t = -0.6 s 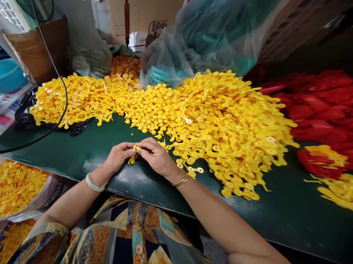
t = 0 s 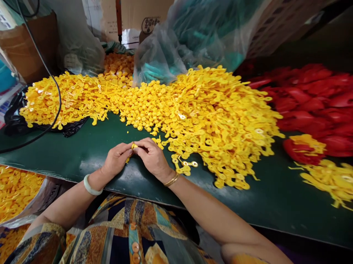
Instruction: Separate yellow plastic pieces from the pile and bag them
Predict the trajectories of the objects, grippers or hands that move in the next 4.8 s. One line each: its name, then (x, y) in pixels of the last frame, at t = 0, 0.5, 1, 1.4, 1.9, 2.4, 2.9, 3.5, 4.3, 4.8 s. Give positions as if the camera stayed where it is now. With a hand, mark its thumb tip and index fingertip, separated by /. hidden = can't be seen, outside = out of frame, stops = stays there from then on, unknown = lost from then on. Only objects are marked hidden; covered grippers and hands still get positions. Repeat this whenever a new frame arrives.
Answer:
yellow plastic link with prong: (131, 153) (133, 158) (129, 154) (131, 155) (133, 156) (132, 156) (133, 157) (134, 158) stops
yellow plastic link with prong: hidden hidden (152, 142) (147, 144) (144, 153) (140, 153) (140, 154) (141, 159) (140, 161) (141, 163)
right hand: (136, 146)/(132, 145) (140, 149)/(136, 149) (155, 148)/(152, 151) (150, 146)/(147, 146) (144, 149)/(141, 142) (138, 152)/(136, 145) (138, 153)/(135, 145) stops

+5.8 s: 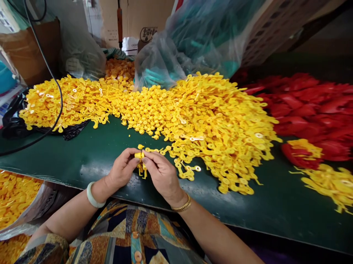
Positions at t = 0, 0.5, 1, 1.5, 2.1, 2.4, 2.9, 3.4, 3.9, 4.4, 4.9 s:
yellow plastic link with prong: (140, 164) (138, 164) (101, 196) hidden hidden hidden hidden hidden hidden hidden hidden
yellow plastic link with prong: (145, 167) (143, 167) (92, 198) hidden hidden hidden hidden hidden hidden hidden hidden
yellow plastic link with ring ends: (152, 150) (152, 150) (150, 151) hidden hidden hidden (148, 153) (145, 150) (144, 155) stops
left hand: (138, 158)/(140, 153) (136, 160)/(140, 154) (104, 188)/(107, 186) unknown
right hand: (144, 158)/(140, 151) (143, 160)/(138, 151) (156, 153)/(149, 149) (143, 150)/(145, 150) (142, 147)/(138, 144) (147, 147)/(140, 142) (148, 152)/(149, 154) (147, 151)/(147, 154) (144, 152)/(146, 152) (145, 153)/(144, 146) (145, 152)/(143, 146)

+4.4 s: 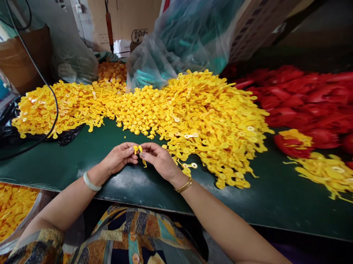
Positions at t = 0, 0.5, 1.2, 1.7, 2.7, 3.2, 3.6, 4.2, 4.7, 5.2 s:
small yellow plastic cap: (136, 149) (135, 149) (136, 149) (140, 151) (140, 146) (140, 149) (142, 148) (139, 151) (134, 156) hidden
yellow plastic link with ring ends: (142, 154) (141, 154) (139, 155) (140, 162) (143, 157) (144, 159) (146, 156) (142, 160) (134, 168) hidden
left hand: (135, 148)/(137, 147) (135, 149)/(137, 146) (138, 151)/(138, 148) (137, 151)/(140, 149) (130, 163)/(130, 156) (143, 162)/(137, 156) (136, 154)/(138, 149) (138, 156)/(141, 152) (128, 162)/(133, 156) (76, 167)/(81, 164)
right hand: (140, 153)/(139, 147) (140, 153)/(138, 147) (140, 155)/(134, 145) (139, 153)/(136, 151) (141, 146)/(137, 145) (140, 151)/(138, 147) (144, 151)/(140, 144) (141, 154)/(137, 148) (134, 159)/(131, 155) unknown

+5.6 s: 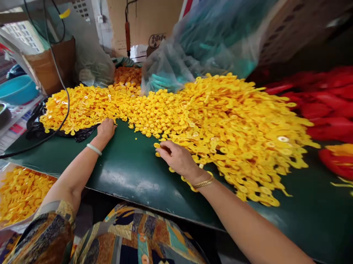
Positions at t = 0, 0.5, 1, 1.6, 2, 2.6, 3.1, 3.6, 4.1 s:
yellow plastic link with ring ends: (158, 146) (155, 150) (149, 162) (147, 160) (145, 153) (147, 157) (157, 150) (154, 151) (154, 151)
yellow plastic link with prong: hidden (113, 139) (116, 150) (125, 157) (116, 162) stops
yellow plastic link with prong: hidden (114, 134) (115, 141) (139, 163) stops
small yellow plastic cap: hidden hidden hidden hidden hidden (134, 134) (147, 145) stops
left hand: (115, 126)/(113, 125) (107, 143)/(109, 140) (110, 149)/(115, 148) (122, 159)/(125, 157) (117, 139)/(115, 137) (135, 136)/(135, 133) (146, 145)/(149, 143) (147, 146)/(149, 146) (147, 146)/(149, 146)
right hand: (157, 148)/(160, 150) (156, 150)/(158, 152) (148, 171)/(149, 169) (149, 161)/(144, 159) (150, 154)/(146, 151) (146, 157)/(142, 151) (157, 150)/(154, 143) (155, 150)/(151, 144) (154, 150)/(150, 145)

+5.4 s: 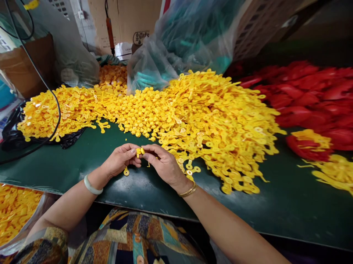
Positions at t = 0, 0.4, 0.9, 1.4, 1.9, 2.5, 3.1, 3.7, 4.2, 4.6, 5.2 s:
yellow plastic link with ring ends: (145, 154) (144, 154) (145, 156) (145, 157) (144, 157) (144, 156) (144, 161) (146, 159) (145, 160) (144, 161) (143, 159)

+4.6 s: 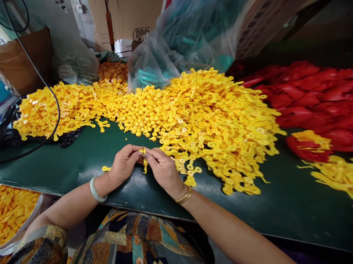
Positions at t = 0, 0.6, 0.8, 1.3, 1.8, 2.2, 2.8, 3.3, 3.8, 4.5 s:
yellow plastic link with ring ends: (145, 161) (144, 159) (141, 163) (144, 158) (140, 162) (142, 169) (139, 168) (144, 165) (140, 166) (132, 170)
yellow plastic link with prong: (106, 169) (106, 169) (106, 169) (106, 169) (111, 168) (115, 168) (126, 163) (135, 165) (135, 164) (121, 173)
small yellow plastic cap: (142, 151) (141, 150) (142, 151) (142, 151) (139, 153) (137, 161) (136, 161) (142, 158) (139, 159) (126, 161)
left hand: (141, 152)/(143, 151) (140, 150)/(142, 149) (140, 152)/(143, 150) (141, 151)/(141, 150) (133, 148)/(137, 149) (113, 172)/(114, 164) (127, 169)/(131, 157) (136, 170)/(140, 155) (136, 172)/(139, 154) (122, 173)/(126, 159)
right hand: (145, 153)/(139, 149) (143, 154)/(136, 146) (144, 152)/(138, 153) (145, 156)/(140, 148) (141, 153)/(138, 147) (139, 159)/(136, 157) (138, 161)/(133, 156) (144, 160)/(139, 153) (141, 162)/(135, 154) (138, 158)/(132, 155)

